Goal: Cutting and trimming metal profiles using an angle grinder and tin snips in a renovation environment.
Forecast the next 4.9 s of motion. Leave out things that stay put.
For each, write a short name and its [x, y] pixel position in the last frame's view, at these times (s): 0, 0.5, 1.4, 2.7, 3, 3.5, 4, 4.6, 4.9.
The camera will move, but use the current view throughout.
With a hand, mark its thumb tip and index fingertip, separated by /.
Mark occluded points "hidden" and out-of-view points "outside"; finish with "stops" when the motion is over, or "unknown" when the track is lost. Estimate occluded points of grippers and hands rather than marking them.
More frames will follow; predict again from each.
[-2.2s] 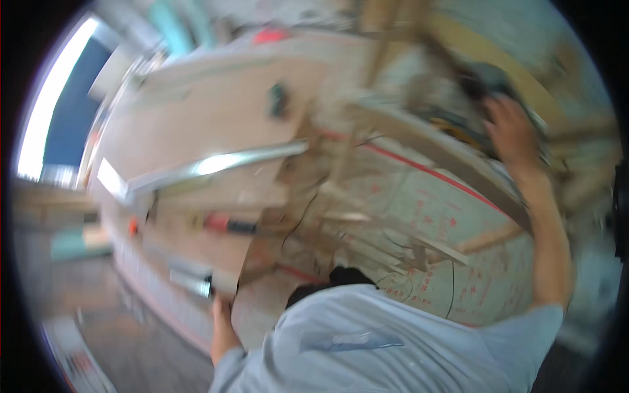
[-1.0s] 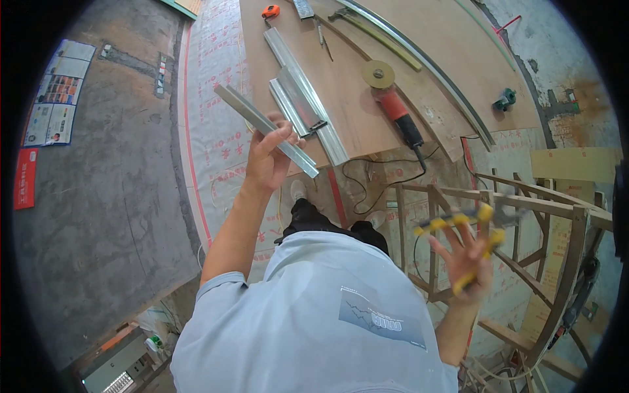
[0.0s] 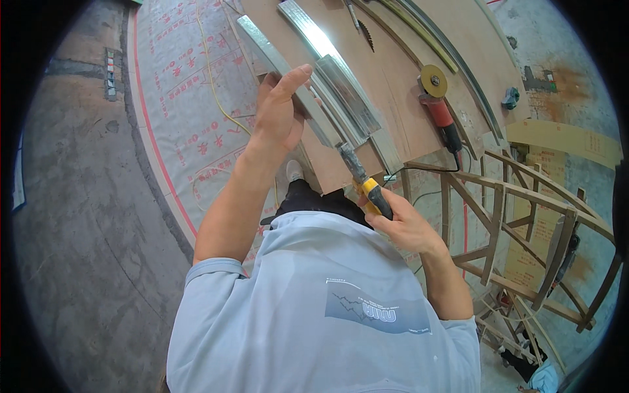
yellow and black tin snips: [366, 183] [377, 183] [373, 185] [383, 194] [384, 196] [386, 198] [388, 196] [388, 181] [425, 165]
short silver metal channel: [293, 84] [315, 85] [331, 82] [317, 110] [317, 111] [320, 114] [322, 110] [357, 143] [362, 166]
left hand: [305, 66]/[299, 70] [333, 72]/[323, 72] [361, 84]/[342, 69] [300, 69]/[317, 42] [301, 70]/[319, 45] [304, 73]/[324, 51] [305, 68]/[327, 48] [385, 157]/[389, 138] [348, 133]/[342, 109]
right hand: [368, 218]/[365, 203] [377, 218]/[379, 207] [369, 207]/[379, 207] [383, 221]/[384, 206] [384, 223]/[384, 210] [383, 224]/[388, 213] [385, 222]/[388, 211] [393, 198]/[396, 197] [437, 182]/[436, 179]

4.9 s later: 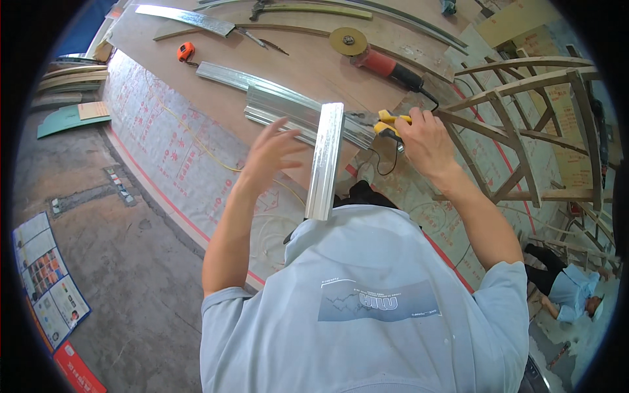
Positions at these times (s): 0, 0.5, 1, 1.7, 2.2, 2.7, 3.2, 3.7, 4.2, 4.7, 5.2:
yellow and black tin snips: [383, 123] [366, 163] [360, 163] [361, 173] [344, 168] [346, 175] [352, 172] [379, 165] [388, 160] [394, 162] [353, 162]
short silver metal channel: [325, 160] [239, 107] [213, 117] [199, 118] [211, 142] [211, 145] [228, 138] [273, 155] [284, 155] stops
short silver metal channel: [283, 104] [283, 104] [283, 104] [283, 104] [283, 104] [283, 104] [283, 104] [283, 104] [285, 109] [294, 74] [248, 99]
left hand: [289, 142]/[282, 124] [269, 80]/[263, 84] [277, 81]/[268, 84] [262, 102]/[244, 78] [222, 114]/[227, 91] [226, 121]/[233, 93] [289, 133]/[283, 111] [278, 143]/[265, 150] [275, 116]/[283, 96] [290, 109]/[287, 91] [274, 91]/[275, 94]
right hand: [406, 131]/[405, 129] [374, 189]/[372, 190] [362, 192]/[369, 192] [370, 196]/[377, 196] [354, 198]/[358, 191] [355, 202]/[363, 189] [360, 187]/[366, 183] [382, 180]/[392, 185] [390, 178]/[397, 181] [393, 182]/[397, 183] [360, 189]/[358, 188]

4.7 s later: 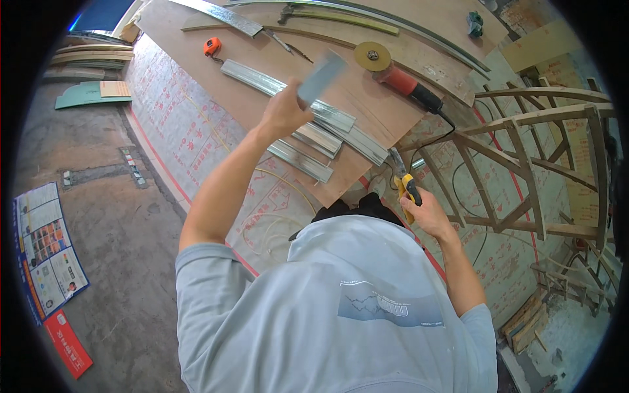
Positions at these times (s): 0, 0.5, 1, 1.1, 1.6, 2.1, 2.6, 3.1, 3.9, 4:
yellow and black tin snips: [405, 181] [363, 179] [363, 183] [364, 183] [361, 183] [364, 182] [372, 182] [364, 185] stops
short silver metal channel: [314, 86] [228, 134] [216, 145] [223, 141] [227, 141] [224, 139] [222, 133] [251, 147] stops
left hand: [309, 117]/[308, 99] [293, 101]/[295, 104] [291, 109]/[296, 115] [291, 104]/[292, 106] [287, 100]/[276, 97] [297, 102]/[280, 95] [270, 95]/[266, 81] [245, 112]/[253, 85] [247, 115]/[257, 90] [248, 115]/[257, 91]
right hand: [401, 201]/[405, 202] [367, 207]/[366, 204] [363, 210]/[373, 210] [364, 210]/[374, 209] [362, 209]/[373, 208] [362, 204]/[373, 204] [376, 207]/[383, 208] [370, 213]/[374, 203] [371, 207]/[381, 202] [372, 205]/[381, 201]

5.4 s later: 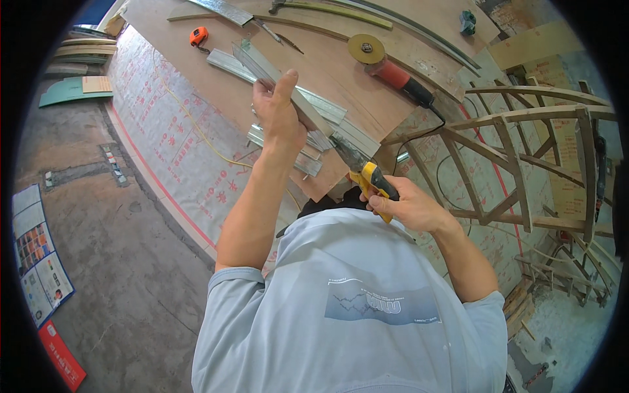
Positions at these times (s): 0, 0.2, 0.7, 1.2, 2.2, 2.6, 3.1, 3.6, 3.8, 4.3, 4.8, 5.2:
yellow and black tin snips: [366, 172] [364, 174] [360, 175] [359, 175] [355, 176] [359, 180] [360, 182] [363, 179] [376, 174] [352, 118] [386, 140] [391, 168]
short silver metal channel: [285, 91] [281, 97] [275, 105] [270, 105] [263, 119] [272, 125] [273, 129] [307, 132] [275, 147] [281, 156] [301, 159] [301, 159]
short silver metal channel: [316, 102] [316, 102] [316, 102] [316, 102] [316, 102] [316, 102] [316, 102] [316, 102] [316, 102] [316, 102] [307, 102] [323, 78]
left hand: [290, 72]/[281, 74] [290, 75]/[281, 78] [288, 78]/[278, 82] [295, 82]/[278, 85] [242, 97]/[247, 78] [240, 103]/[249, 80] [241, 106]/[252, 85] [325, 139]/[314, 114] [279, 129]/[268, 125] [274, 149]/[257, 143] [295, 103]/[311, 87] [317, 76]/[305, 77]
right hand: [368, 201]/[370, 202] [366, 202]/[373, 206] [360, 205]/[370, 205] [358, 199]/[370, 202] [362, 207]/[368, 205] [364, 209]/[372, 198] [365, 208]/[375, 201] [380, 200]/[387, 197] [384, 194]/[393, 193] [354, 140]/[361, 137] [381, 162]/[388, 163] [389, 190]/[391, 193]

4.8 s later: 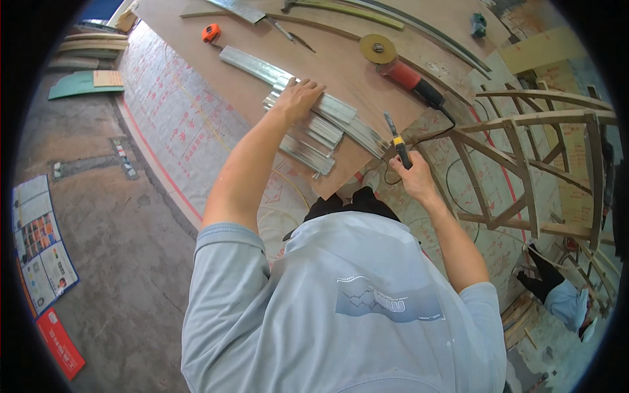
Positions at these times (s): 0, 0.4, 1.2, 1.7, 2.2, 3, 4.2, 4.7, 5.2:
yellow and black tin snips: [397, 140] [401, 168] [372, 175] [373, 177] [380, 170] [369, 178] [397, 153] [392, 158] [376, 175]
short silver metal channel: [319, 99] [332, 75] [288, 103] [299, 91] [281, 88] [293, 108] [357, 156] [310, 109] [304, 96]
left hand: [307, 101]/[324, 86] [330, 74]/[318, 75] [300, 80]/[297, 92] [332, 98]/[315, 99] [291, 82]/[286, 66] [254, 100]/[273, 70] [329, 148]/[338, 121] [316, 98]/[304, 97] [300, 75]/[294, 84]
right hand: [392, 162]/[398, 163] [398, 190]/[400, 193] [373, 202]/[382, 200] [373, 194]/[382, 197] [381, 194]/[386, 200] [375, 207]/[381, 199] [414, 168]/[416, 165] [398, 186]/[397, 181] [380, 205]/[381, 203]

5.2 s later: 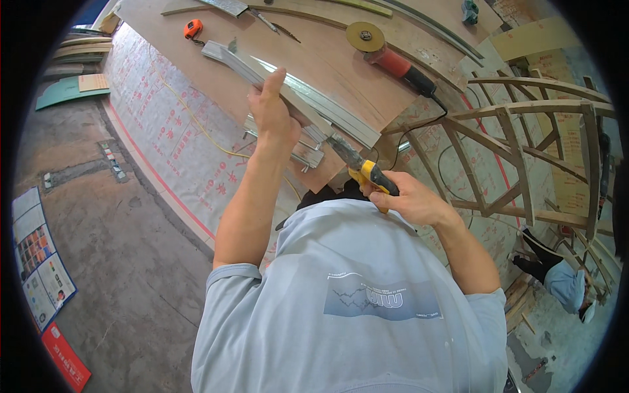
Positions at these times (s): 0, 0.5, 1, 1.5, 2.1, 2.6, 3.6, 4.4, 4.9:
yellow and black tin snips: [365, 168] [362, 164] [359, 165] [362, 165] [370, 159] [358, 164] [363, 161] [376, 134] [376, 141]
short silver metal channel: [280, 92] [278, 93] [279, 93] [281, 90] [255, 100] [257, 109] [260, 115] [279, 139] [290, 147]
left hand: [281, 68]/[275, 77] [282, 73]/[279, 77] [284, 75]/[279, 78] [303, 81]/[286, 80] [248, 74]/[253, 64] [239, 89]/[248, 62] [266, 107]/[274, 80] [275, 135]/[262, 129] [282, 118]/[280, 95]
right hand: [370, 199]/[371, 196] [363, 194]/[370, 194] [360, 195]/[367, 194] [361, 188]/[377, 195] [374, 187]/[376, 190] [365, 194]/[373, 187] [372, 180]/[378, 178] [380, 155]/[392, 156] [380, 163]/[393, 166]

